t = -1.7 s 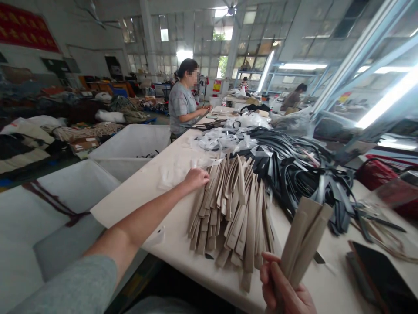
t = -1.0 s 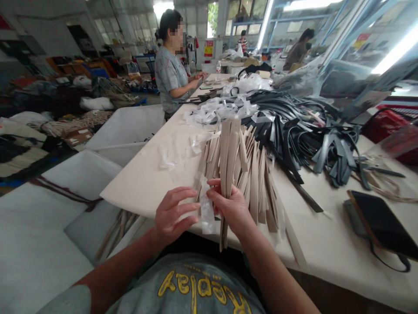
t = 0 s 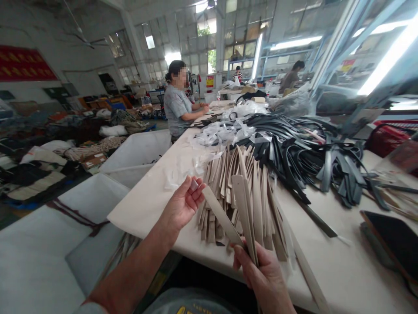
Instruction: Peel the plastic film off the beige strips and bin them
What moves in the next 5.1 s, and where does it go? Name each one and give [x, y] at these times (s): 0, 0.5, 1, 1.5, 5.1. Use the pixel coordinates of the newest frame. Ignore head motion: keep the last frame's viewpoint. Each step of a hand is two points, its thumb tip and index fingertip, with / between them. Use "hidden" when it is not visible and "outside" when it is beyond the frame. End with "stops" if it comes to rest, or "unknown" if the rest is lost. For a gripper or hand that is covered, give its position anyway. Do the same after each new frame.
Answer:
bunch of beige strips: [247, 229] [235, 231] [230, 232] [234, 217] hidden
clear plastic sleeve: [198, 184] [203, 189] [202, 193] [207, 193] hidden
left hand: [191, 177]/[193, 179] [201, 186]/[201, 188] [205, 194]/[207, 193] [222, 214]/[230, 219] [172, 197]/[173, 192]
right hand: [235, 246]/[236, 264] [238, 247]/[234, 245] [236, 247]/[232, 237] [222, 228]/[220, 242] unknown

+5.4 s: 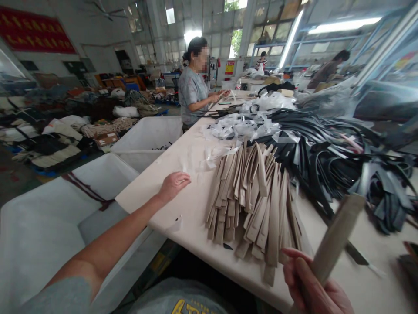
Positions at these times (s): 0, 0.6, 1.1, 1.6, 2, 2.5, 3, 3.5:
bunch of beige strips: [333, 249] [224, 190] [216, 191] [237, 223] [235, 231] [231, 230] [229, 228] [223, 213]
clear plastic sleeve: [187, 172] [210, 213] [211, 223] [207, 186] [207, 187] [208, 189] [201, 186] [202, 189]
left hand: [190, 181]/[191, 183] [197, 236]/[205, 224] [213, 233]/[214, 238] [194, 181]/[195, 188] [202, 185]/[203, 190] [205, 186]/[207, 189] [210, 202]/[212, 206] [219, 210]/[223, 222]
right hand: [287, 251]/[274, 248] [209, 203]/[214, 214] [212, 203]/[217, 218] [245, 240]/[230, 245] [238, 251]/[228, 258] [237, 254]/[233, 256] [229, 243]/[224, 251] [222, 232]/[216, 236]

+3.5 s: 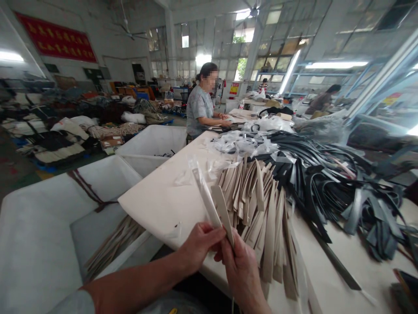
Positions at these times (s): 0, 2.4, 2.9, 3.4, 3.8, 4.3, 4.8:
bunch of beige strips: [223, 222] hidden hidden [277, 244] [221, 208] [224, 202] [217, 200]
clear plastic sleeve: hidden [206, 176] [206, 176] [207, 185] [205, 218] [210, 226] [207, 223]
left hand: [220, 219]/[223, 230] [132, 225]/[154, 221] [204, 193]/[203, 190] [199, 195]/[200, 195] [193, 235]/[200, 231] [207, 241]/[207, 228] [208, 233]/[205, 238]

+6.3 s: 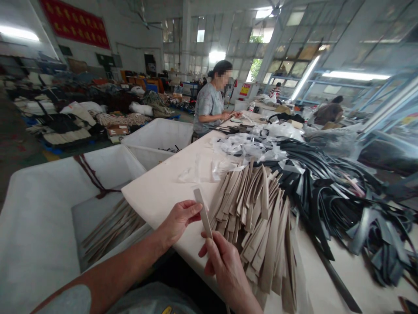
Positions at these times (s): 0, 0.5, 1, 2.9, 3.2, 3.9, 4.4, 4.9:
bunch of beige strips: [208, 229] [211, 220] [216, 212] hidden hidden hidden hidden hidden
bunch of beige strips: hidden hidden hidden [267, 217] [302, 231] outside outside [310, 252]
clear plastic sleeve: [199, 199] [205, 197] [215, 210] hidden hidden hidden hidden hidden
long clear plastic film: hidden hidden hidden hidden hidden [310, 275] [310, 275] [297, 262]
left hand: [201, 203]/[202, 206] [207, 197]/[212, 195] [215, 189]/[216, 191] [145, 190]/[145, 178] [168, 205]/[172, 190] [196, 221]/[202, 208] [247, 267]/[260, 264] unknown
right hand: [209, 239]/[200, 243] [212, 233]/[204, 247] [216, 229]/[208, 241] [256, 186]/[265, 188] unknown

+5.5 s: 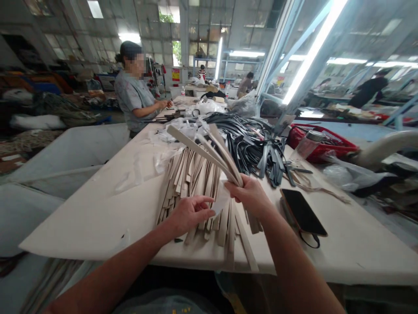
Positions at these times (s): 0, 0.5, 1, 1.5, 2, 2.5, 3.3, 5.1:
bunch of beige strips: [230, 170] [227, 180] [223, 191] [172, 189] [157, 167] [159, 143] [149, 172] [138, 198]
clear plastic sleeve: [129, 181] [128, 180] [138, 182] [158, 212] [162, 197] [157, 195] [86, 213] [127, 205]
long clear plastic film: [222, 196] [237, 196] [255, 196] [255, 196] [255, 196] [255, 196] hidden hidden
left hand: [215, 213]/[214, 202] [133, 184]/[132, 181] [129, 177]/[134, 184] [144, 211]/[145, 218] [135, 196]/[143, 186] [138, 226]/[146, 221] [76, 209]/[78, 218] [113, 204]/[127, 198]

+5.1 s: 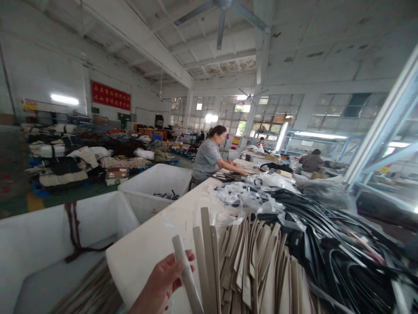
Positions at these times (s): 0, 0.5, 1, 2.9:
bunch of beige strips: [206, 275] [211, 290] [213, 287] hidden
clear plastic sleeve: [185, 270] [194, 283] [194, 292] hidden
left hand: [188, 269]/[193, 265] [195, 271]/[199, 275] [191, 267]/[199, 272] [128, 214]/[137, 218]

